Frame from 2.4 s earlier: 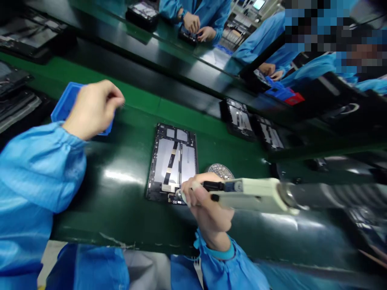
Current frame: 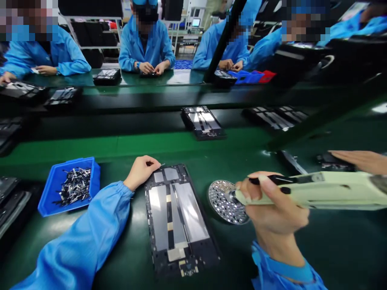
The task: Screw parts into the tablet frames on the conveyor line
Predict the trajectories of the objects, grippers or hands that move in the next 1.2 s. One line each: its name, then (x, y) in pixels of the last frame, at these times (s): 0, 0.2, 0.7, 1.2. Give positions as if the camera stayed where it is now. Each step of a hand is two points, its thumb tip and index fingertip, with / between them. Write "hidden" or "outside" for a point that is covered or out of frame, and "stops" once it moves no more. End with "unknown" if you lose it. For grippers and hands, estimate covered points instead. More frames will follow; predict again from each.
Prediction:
cream electric screwdriver: (294, 183) (300, 182) (233, 147) (165, 139)
small black and silver part: (162, 165) (165, 166) (150, 167) (152, 172)
left hand: (161, 164)/(159, 166) (163, 164)/(162, 167) (149, 166)/(147, 169) (149, 172)/(148, 174)

